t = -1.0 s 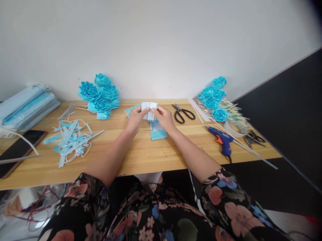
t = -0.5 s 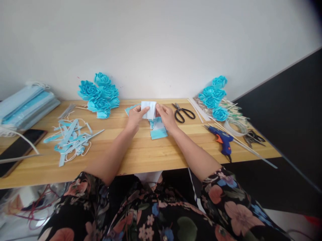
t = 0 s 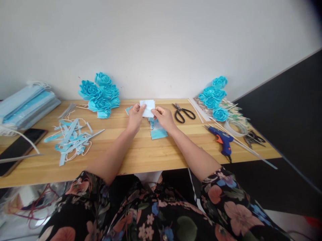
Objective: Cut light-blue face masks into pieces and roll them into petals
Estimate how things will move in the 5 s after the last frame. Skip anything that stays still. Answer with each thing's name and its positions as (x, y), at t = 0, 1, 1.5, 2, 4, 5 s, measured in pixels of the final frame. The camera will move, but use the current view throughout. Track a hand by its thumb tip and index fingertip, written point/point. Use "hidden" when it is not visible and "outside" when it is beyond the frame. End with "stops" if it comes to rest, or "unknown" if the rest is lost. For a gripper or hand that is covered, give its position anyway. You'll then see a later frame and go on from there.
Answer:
light-blue and white mask piece: (147, 108) (151, 111) (152, 107) (158, 106) (154, 113) (154, 112)
right hand: (152, 110)/(155, 116) (154, 107)/(158, 114) (159, 104)/(164, 113) (159, 107)/(160, 106) (154, 108)/(154, 110) (156, 106)/(157, 108)

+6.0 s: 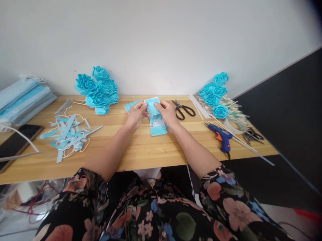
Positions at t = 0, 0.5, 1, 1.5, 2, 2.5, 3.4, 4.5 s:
light-blue and white mask piece: (152, 106) (152, 106) (148, 101) (152, 105) (168, 97) (170, 95) (149, 117) (149, 117)
light-blue and white mask piece: (130, 106) (130, 106) (130, 106) (130, 106) (130, 106) (130, 106) (135, 105) (133, 98)
left hand: (150, 101)/(147, 106) (148, 100)/(147, 106) (144, 98)/(143, 104) (150, 101)/(148, 106) (139, 97)/(139, 100) (139, 107)/(140, 103) (130, 98)/(129, 99) (128, 91)/(131, 96)
right hand: (155, 103)/(159, 109) (157, 100)/(161, 110) (151, 107)/(156, 112) (154, 103)/(154, 107) (170, 93)/(171, 101) (175, 90)/(178, 102) (160, 105)/(160, 99) (152, 115)/(150, 106)

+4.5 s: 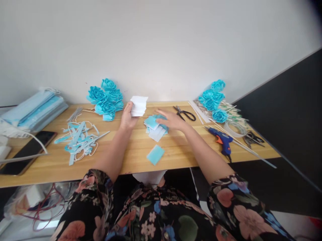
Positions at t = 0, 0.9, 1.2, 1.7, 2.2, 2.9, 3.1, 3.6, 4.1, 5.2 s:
light-blue and white mask piece: (138, 106) (174, 99) (173, 99) (172, 98) (161, 100) (154, 108) (152, 108) (152, 109) (148, 110) (158, 113)
light-blue rectangular mask piece: (155, 155) (155, 155) (158, 161) (159, 134) stops
left hand: (133, 100)/(135, 103) (162, 125)/(158, 128) (158, 156)/(156, 154) (160, 114)/(155, 105) (154, 104)/(153, 102) (142, 106)/(142, 110) (141, 105)/(141, 109) (140, 106)/(140, 108) (138, 106)/(137, 108) (153, 114)/(152, 118)
right hand: (155, 121)/(153, 112) (178, 98)/(177, 100) (176, 98)/(174, 99) (175, 99)/(174, 99) (167, 103)/(165, 102) (163, 105)/(166, 113) (162, 105)/(163, 111) (161, 109)/(158, 103) (160, 114)/(154, 113) (154, 115)/(152, 107)

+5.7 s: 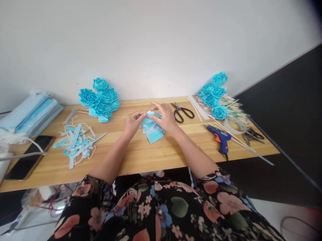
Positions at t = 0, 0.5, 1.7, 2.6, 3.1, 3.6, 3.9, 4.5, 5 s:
right hand: (149, 116)/(149, 104) (153, 111)/(152, 114) (149, 118)/(148, 109) (155, 113)/(153, 103) (149, 115)/(149, 114) (153, 110)/(159, 118) (155, 109)/(159, 118) (153, 111)/(158, 118) (151, 114)/(151, 113)

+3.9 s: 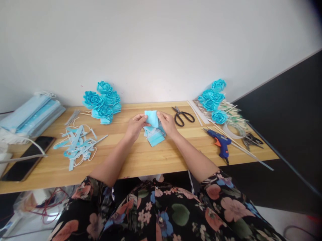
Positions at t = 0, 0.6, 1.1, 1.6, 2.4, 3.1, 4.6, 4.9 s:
left hand: (149, 116)/(148, 117) (147, 115)/(147, 118) (152, 118)/(150, 121) (153, 120)/(151, 123) (152, 118)/(150, 124) (154, 120)/(151, 124) (146, 114)/(143, 116) (145, 113)/(142, 115)
right hand: (157, 112)/(160, 121) (155, 114)/(159, 121) (153, 117)/(152, 116) (161, 110)/(160, 112) (162, 109)/(161, 112) (160, 110)/(160, 112) (155, 118)/(153, 107) (155, 118)/(152, 108)

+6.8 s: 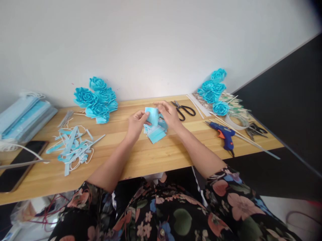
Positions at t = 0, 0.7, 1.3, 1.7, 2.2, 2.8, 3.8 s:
light-blue and white mask piece: (151, 116) (157, 112) (156, 114) (157, 114) (155, 114) (148, 113) (152, 114)
right hand: (158, 105)/(154, 107) (162, 101)/(162, 105) (160, 103)/(160, 108) (160, 103)/(161, 108) (160, 104)/(160, 107) (153, 109)/(152, 100) (151, 113)/(150, 109)

